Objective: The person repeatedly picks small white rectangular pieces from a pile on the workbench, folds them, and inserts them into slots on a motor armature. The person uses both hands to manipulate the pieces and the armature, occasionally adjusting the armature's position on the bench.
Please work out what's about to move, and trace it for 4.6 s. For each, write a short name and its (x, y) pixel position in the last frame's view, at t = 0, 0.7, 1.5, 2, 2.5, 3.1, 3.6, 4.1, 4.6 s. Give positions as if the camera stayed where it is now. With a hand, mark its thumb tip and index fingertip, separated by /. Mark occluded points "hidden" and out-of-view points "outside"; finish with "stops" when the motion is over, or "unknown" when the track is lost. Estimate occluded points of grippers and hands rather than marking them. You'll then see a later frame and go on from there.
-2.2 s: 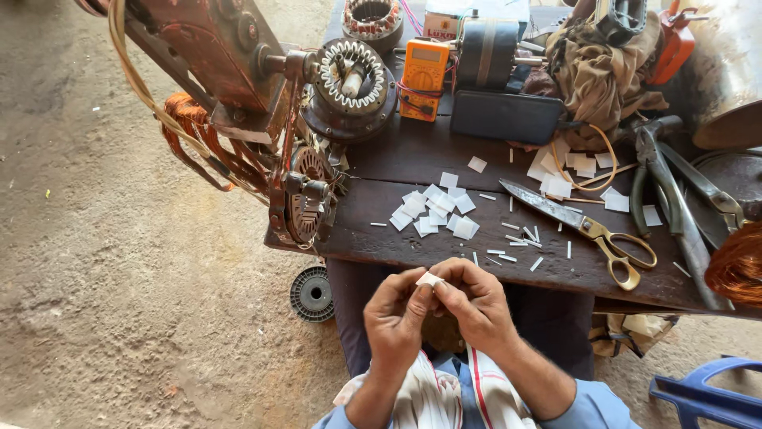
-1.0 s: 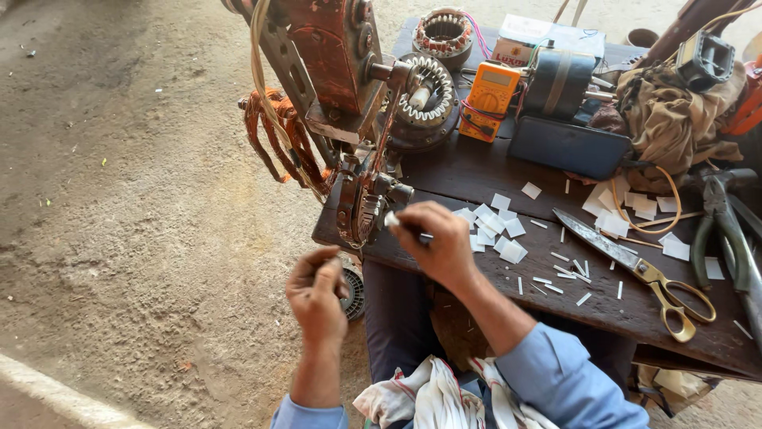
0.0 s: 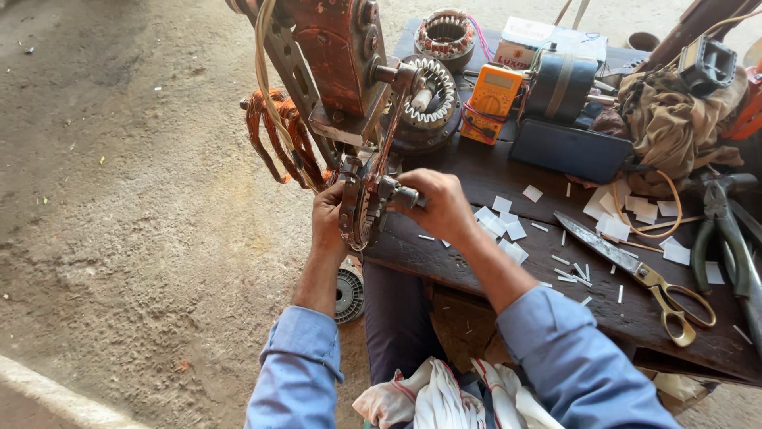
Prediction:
small white paper piece: (516, 253) (516, 253) (516, 253) (516, 253) (518, 256) (516, 291) (506, 309) (511, 316) (512, 320)
left hand: (366, 184)/(371, 181) (358, 175)/(370, 177) (374, 186)/(380, 188) (314, 215)/(314, 214) (433, 294)/(433, 291) (521, 295)/(525, 287) (523, 306)/(525, 300) (529, 313)/(531, 304) (534, 323)/(531, 309)
right hand: (386, 199)/(390, 177) (386, 194)/(385, 186) (397, 235)/(392, 194) (508, 253)/(527, 233) (525, 266)/(536, 241) (546, 308)/(551, 294) (535, 310)/(527, 298) (541, 317)/(535, 305) (540, 321)/(540, 309)

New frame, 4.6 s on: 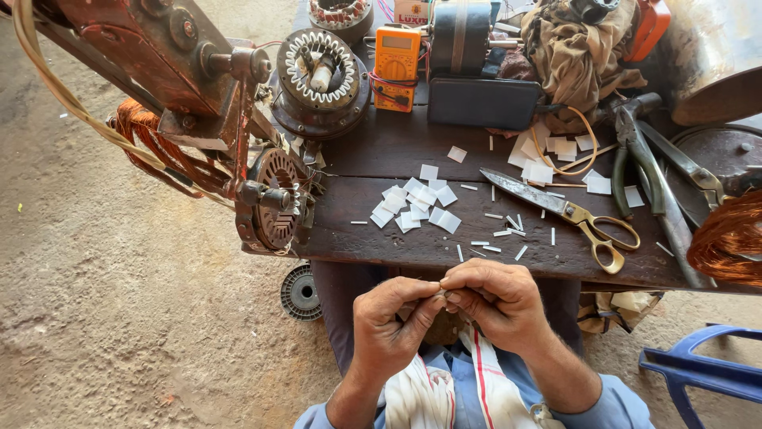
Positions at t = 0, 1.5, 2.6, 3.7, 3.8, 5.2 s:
small white paper piece: (443, 292) (446, 320) (428, 292) (340, 300) (333, 299) hidden
left hand: (442, 300)/(436, 286) (440, 317)/(439, 316) (417, 308)/(415, 306) (324, 300)/(320, 301) (316, 298)/(313, 299) (250, 225)/(255, 214)
right hand: (450, 296)/(447, 284) (449, 326)/(446, 318) (451, 309)/(441, 294) (334, 321)/(320, 292) (326, 315)/(314, 291) (284, 225)/(289, 207)

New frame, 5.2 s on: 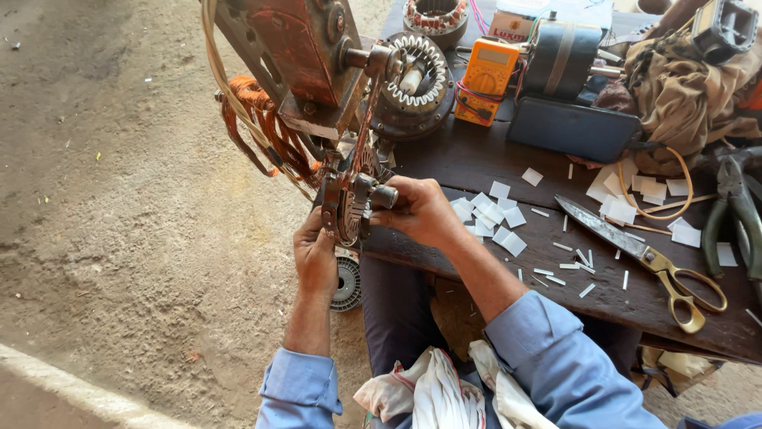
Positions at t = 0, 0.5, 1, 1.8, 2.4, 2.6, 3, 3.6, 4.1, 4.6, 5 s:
left hand: (336, 214)/(343, 204) (335, 214)/(346, 210) (332, 212)/(343, 206) (332, 214)/(346, 204) (298, 229)/(308, 215) (276, 228)/(286, 211) (274, 221)/(287, 208) (295, 196)/(304, 202) (297, 192)/(303, 201) (284, 210)/(295, 202) (299, 216)/(307, 206)
right hand: (370, 219)/(377, 203) (369, 218)/(377, 200) (368, 235)/(370, 212) (369, 255)/(372, 213) (335, 232)/(333, 216) (321, 239)/(321, 222) (321, 243)/(319, 226) (331, 235)/(326, 215) (339, 232)/(328, 214) (319, 238)/(316, 219) (326, 235)/(322, 207)

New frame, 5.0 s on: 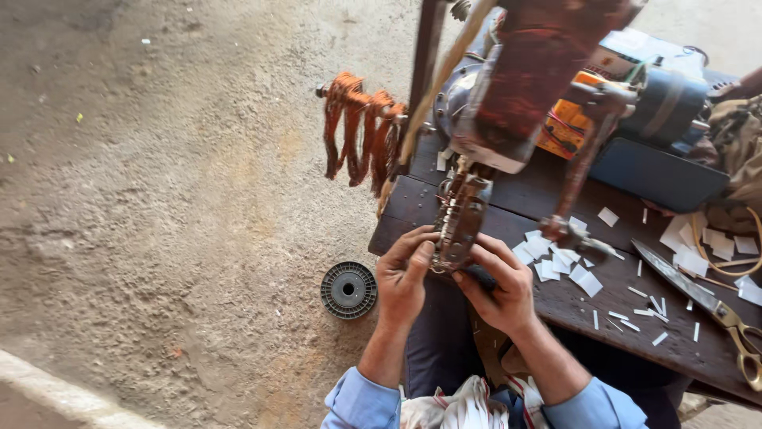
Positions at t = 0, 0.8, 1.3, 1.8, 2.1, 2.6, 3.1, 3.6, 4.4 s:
small white paper piece: (589, 284) (589, 284) (589, 284) (589, 284) (593, 285) (568, 358) (564, 352) (584, 380) (594, 382)
left hand: (427, 246)/(435, 236) (460, 249)/(473, 241) (483, 250)/(495, 239) (477, 307)/(478, 303) (549, 336)/(549, 331) (662, 379)/(665, 369) (661, 389)/(660, 377) (691, 402)/(700, 394) (711, 419)/(706, 403)
right hand: (459, 272)/(465, 242) (520, 279)/(520, 252) (538, 288)/(539, 262) (685, 318)/(710, 298) (680, 311)/(693, 303) (714, 416)/(728, 408) (669, 393)/(651, 372) (694, 401)/(678, 383) (713, 413)/(721, 402)

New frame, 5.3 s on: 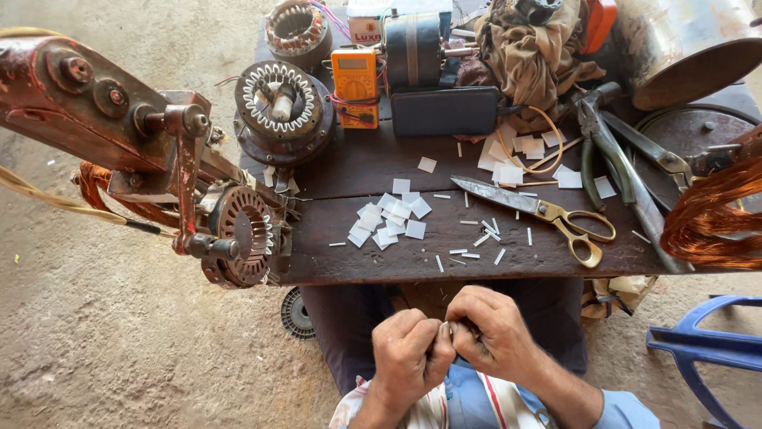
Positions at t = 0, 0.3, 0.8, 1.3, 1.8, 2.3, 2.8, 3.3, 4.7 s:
small white paper piece: (448, 327) (440, 311) (441, 347) (445, 338) (436, 314) (428, 311) (428, 303) (415, 316) hidden
left hand: (445, 324)/(441, 330) (438, 310)/(435, 312) (442, 358)/(438, 348) (444, 339)/(443, 344) (427, 316)/(430, 301) (426, 319)/(428, 305) (422, 316)/(408, 288) (402, 318)/(402, 314) (208, 237)/(208, 233)
right hand: (458, 326)/(457, 318) (461, 304)/(452, 294) (449, 348)/(446, 338) (459, 339)/(455, 332) (468, 300)/(442, 298) (442, 318)/(423, 303) (436, 306)/(430, 303) (420, 319)/(415, 311) (253, 246)/(230, 239)

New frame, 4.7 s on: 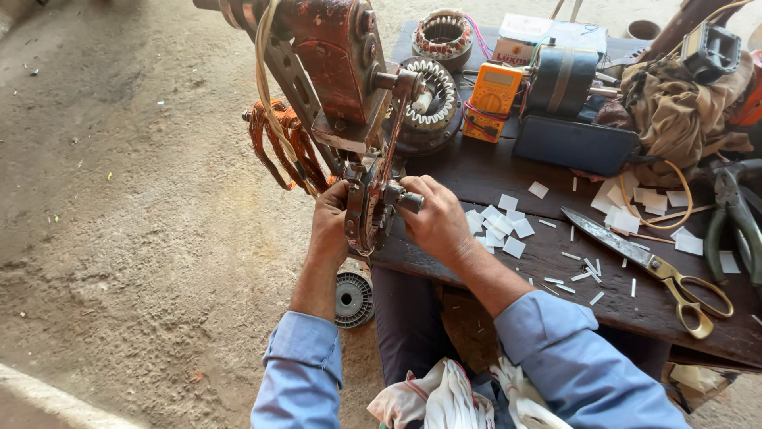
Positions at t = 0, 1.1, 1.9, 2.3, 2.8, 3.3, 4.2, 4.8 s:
small white paper piece: (514, 247) (514, 247) (514, 247) (514, 247) (514, 247) (514, 247) (514, 247) (508, 282)
left hand: (376, 191)/(375, 187) (380, 188)/(380, 184) (383, 175)/(384, 174) (332, 193)/(337, 184) (372, 180)/(367, 186) (372, 180)/(367, 181) (482, 264)/(479, 253) (526, 293)/(529, 283)
right hand: (406, 211)/(394, 198) (405, 209)/(393, 187) (408, 213)/(399, 181) (389, 207)/(378, 191) (357, 205)/(353, 199) (369, 231)/(369, 222) (548, 254)/(562, 239) (537, 304)/(545, 277)

